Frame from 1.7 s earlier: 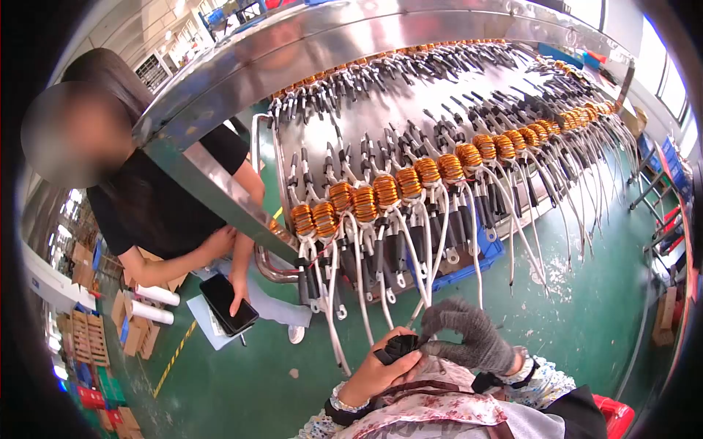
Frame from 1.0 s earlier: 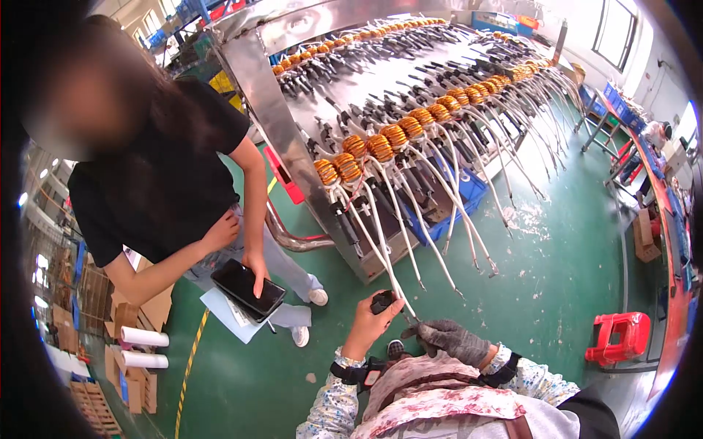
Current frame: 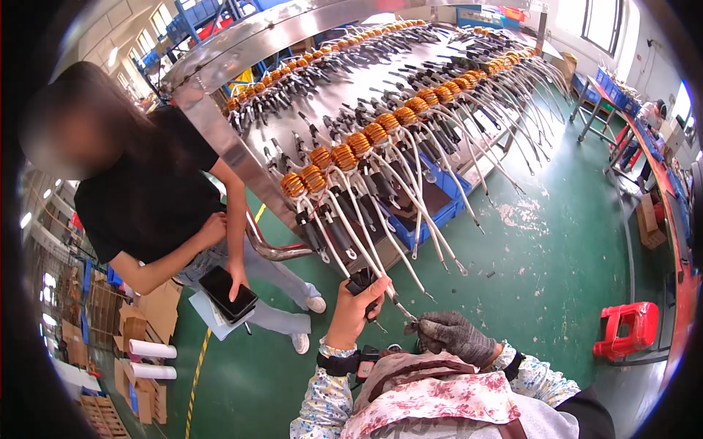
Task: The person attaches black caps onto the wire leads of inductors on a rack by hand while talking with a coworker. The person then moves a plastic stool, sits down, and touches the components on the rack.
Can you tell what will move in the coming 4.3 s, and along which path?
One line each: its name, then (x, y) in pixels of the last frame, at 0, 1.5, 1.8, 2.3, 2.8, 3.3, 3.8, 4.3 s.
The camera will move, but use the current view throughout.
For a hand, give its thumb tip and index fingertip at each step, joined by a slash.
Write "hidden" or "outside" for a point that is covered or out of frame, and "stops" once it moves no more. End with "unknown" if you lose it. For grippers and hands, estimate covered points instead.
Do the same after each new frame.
bunch of black caps: (361, 282) (354, 291) (356, 320) (370, 340) (337, 304) (343, 295) (339, 292) (339, 299)
black sleeve cap: (411, 327) (393, 295) (385, 306) stops
black sleeve cap: hidden hidden hidden hidden (397, 332) (406, 337) (391, 317) (382, 318)
left hand: (384, 276)/(387, 282) (378, 286)/(378, 289) (380, 320)/(372, 315) (390, 344)/(384, 329) (351, 297)/(356, 297) (362, 288)/(367, 296) (360, 286)/(361, 292) (359, 293)/(360, 298)
right hand: (424, 321)/(411, 330) (406, 290)/(405, 310) (400, 308)/(404, 287) (389, 339)/(388, 328) (405, 330)/(399, 331) (413, 336)/(401, 343) (393, 313)/(385, 325) (387, 321)/(384, 334)

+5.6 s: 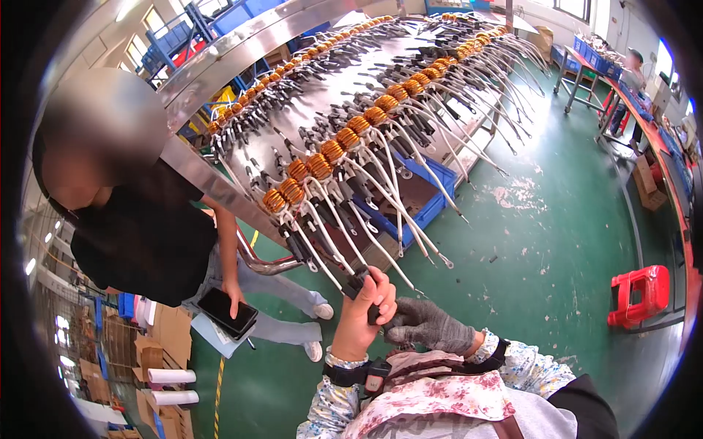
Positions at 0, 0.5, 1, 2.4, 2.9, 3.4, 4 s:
bunch of black caps: (357, 285) (365, 286) (360, 277) (347, 271) (345, 267) (339, 274) (367, 266)
black sleeve cap: (387, 325) (391, 327) (367, 322) (367, 322) (367, 322) (367, 322) hidden
black sleeve cap: hidden hidden (410, 313) (401, 308) (377, 281) (373, 287) hidden
left hand: (363, 276)/(379, 275) (378, 276)/(384, 280) (375, 269)/(377, 265) (367, 263)/(372, 263) (367, 265)/(371, 267) (359, 269)/(365, 271) (384, 260)/(386, 264)
right hand: (392, 332)/(380, 312) (398, 331)/(394, 338) (428, 308)/(411, 311) (411, 305)/(400, 306) (383, 280)/(375, 288) (386, 282)/(376, 300) (425, 298)/(418, 310)

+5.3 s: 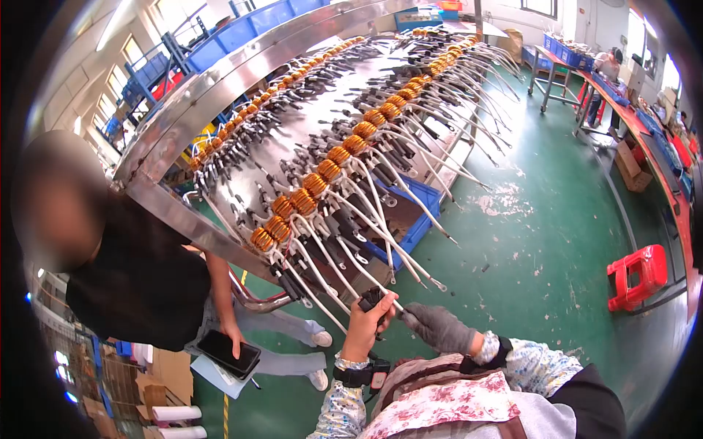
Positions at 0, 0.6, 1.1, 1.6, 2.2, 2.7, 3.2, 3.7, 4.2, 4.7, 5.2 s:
bunch of black caps: (371, 299) (366, 302) (372, 304) (374, 292) (387, 269) (375, 275) (363, 287) (403, 303) (401, 297) (407, 264) (380, 278)
black sleeve cap: (406, 315) (402, 311) (422, 311) (422, 311) (422, 311) hidden hidden hidden hidden hidden hidden
black sleeve cap: hidden hidden hidden (434, 318) (445, 297) (410, 293) (409, 286) (418, 281) (427, 277) (427, 277) hidden
black sleeve cap: hidden hidden hidden hidden hidden hidden hidden (425, 296) (455, 289) (437, 299) (432, 297)
left hand: (390, 292)/(395, 295) (386, 293)/(389, 300) (393, 296)/(396, 300) (395, 282)/(399, 285) (400, 257)/(408, 255) (394, 262)/(400, 268) (375, 287)/(377, 274) (417, 299)/(414, 294) (418, 290)/(421, 291) (419, 258)/(416, 256) (393, 272)/(387, 272)
right hand: (406, 318)/(411, 316) (416, 306)/(412, 323) (410, 336)/(420, 285) (448, 321)/(432, 317) (452, 283)/(444, 305) (414, 275)/(406, 290) (416, 279)/(416, 295) (427, 298)/(427, 285) (456, 270)/(453, 265) (440, 287)/(430, 297) (437, 290)/(426, 296)

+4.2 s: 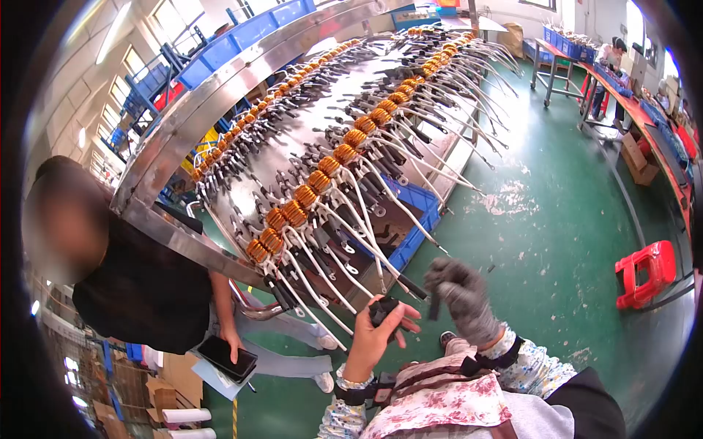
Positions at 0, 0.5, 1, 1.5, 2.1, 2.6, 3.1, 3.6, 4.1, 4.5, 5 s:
bunch of black caps: (383, 311) (391, 277) (369, 289) (372, 282) (373, 261) (368, 264) (389, 275) (399, 265) (353, 276) (375, 246) (391, 224)
black sleeve cap: (434, 305) (426, 309) (421, 307) (421, 301) (408, 279) (411, 276) (409, 277) (407, 277) (404, 278) (404, 278) hidden
black sleeve cap: hidden hidden hidden hidden hidden hidden hidden (419, 262) (416, 247) (413, 237) (447, 267)
left hand: (400, 304)/(404, 304) (403, 271)/(400, 268) (381, 282)/(376, 282) (383, 271)/(377, 265) (395, 256)/(387, 255) (383, 255)/(381, 253) (404, 265)/(404, 266) (412, 256)/(413, 259) (370, 264)/(369, 265) (391, 236)/(393, 229) (405, 214)/(412, 218)
right hand: (437, 285)/(435, 279) (429, 297)/(420, 307) (427, 300)/(417, 306) (433, 295)/(421, 302) (415, 279)/(410, 279) (423, 263)/(422, 284) (428, 262)/(427, 237) (425, 253)/(420, 235) (383, 224)/(377, 230) (417, 229)/(415, 240) (457, 258)/(442, 272)

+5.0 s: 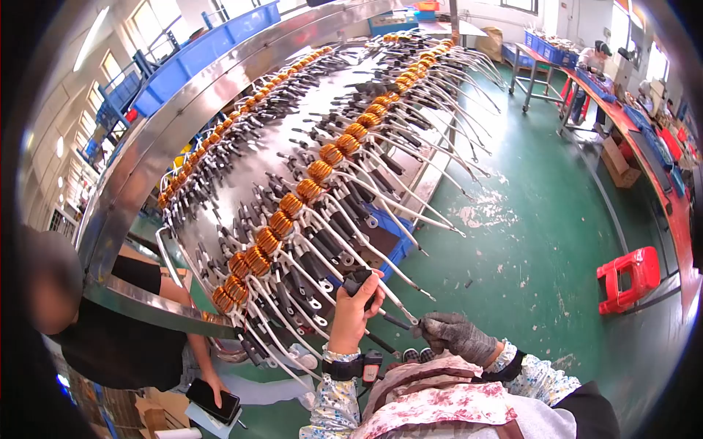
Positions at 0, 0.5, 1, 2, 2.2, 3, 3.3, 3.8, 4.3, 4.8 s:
bunch of black caps: (358, 283) (352, 283) (356, 279) (351, 325) (364, 326) (379, 272) (380, 269) (377, 270) (382, 265) (372, 266)
black sleeve cap: (418, 328) (400, 304) (395, 306) (389, 297) (382, 307) hidden hidden hidden hidden hidden
black sleeve cap: hidden hidden hidden hidden hidden (440, 299) (445, 299) (433, 301) (426, 278) (419, 277)
left hand: (373, 273)/(381, 274) (369, 274)/(378, 277) (371, 274)/(380, 278) (361, 318)/(361, 307) (379, 317)/(376, 313) (394, 262)/(399, 264) (395, 260)/(401, 261) (393, 259)/(399, 261) (395, 255)/(402, 257) (388, 254)/(393, 256)
right hand: (429, 318)/(414, 329) (404, 295)/(392, 306) (400, 291)/(392, 311) (395, 288)/(391, 306) (396, 301)/(392, 278) (445, 300)/(435, 295) (449, 303)/(440, 298) (442, 298)/(434, 301) (431, 281)/(424, 283) (422, 271)/(428, 289)

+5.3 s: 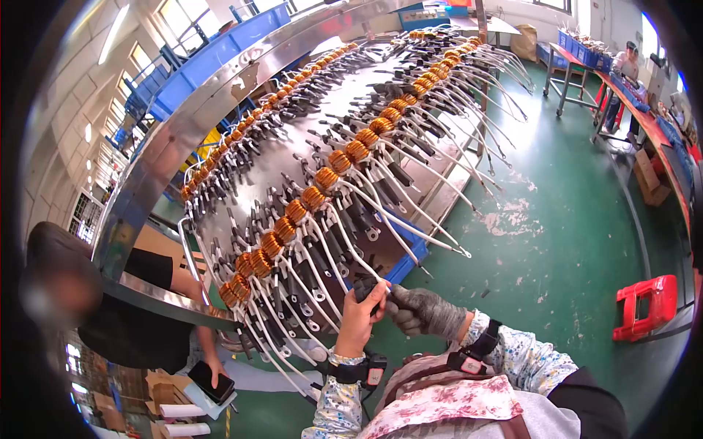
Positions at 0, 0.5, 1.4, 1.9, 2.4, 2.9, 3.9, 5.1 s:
bunch of black caps: (365, 288) (353, 301) (388, 271) (396, 259) (393, 256) (385, 260) (416, 277) (398, 248)
black sleeve cap: (393, 291) (398, 302) (413, 294) (420, 290) (420, 290) hidden hidden hidden
black sleeve cap: hidden hidden (441, 279) (440, 283) (420, 262) (411, 266) (425, 265) (425, 265)
black sleeve cap: hidden hidden hidden hidden hidden hidden (482, 262) (460, 282)
left hand: (382, 281)/(388, 284) (354, 285)/(372, 290) (398, 263)/(403, 259) (406, 246)/(415, 250) (408, 247)/(414, 254) (398, 250)/(406, 254) (430, 266)/(436, 271) (408, 236)/(419, 238)
right hand: (401, 285)/(399, 305) (409, 293)/(411, 313) (449, 274)/(439, 277) (443, 284)/(433, 281) (417, 264)/(417, 261) (423, 258)/(415, 275) (486, 249)/(481, 250) (469, 278)/(460, 282)

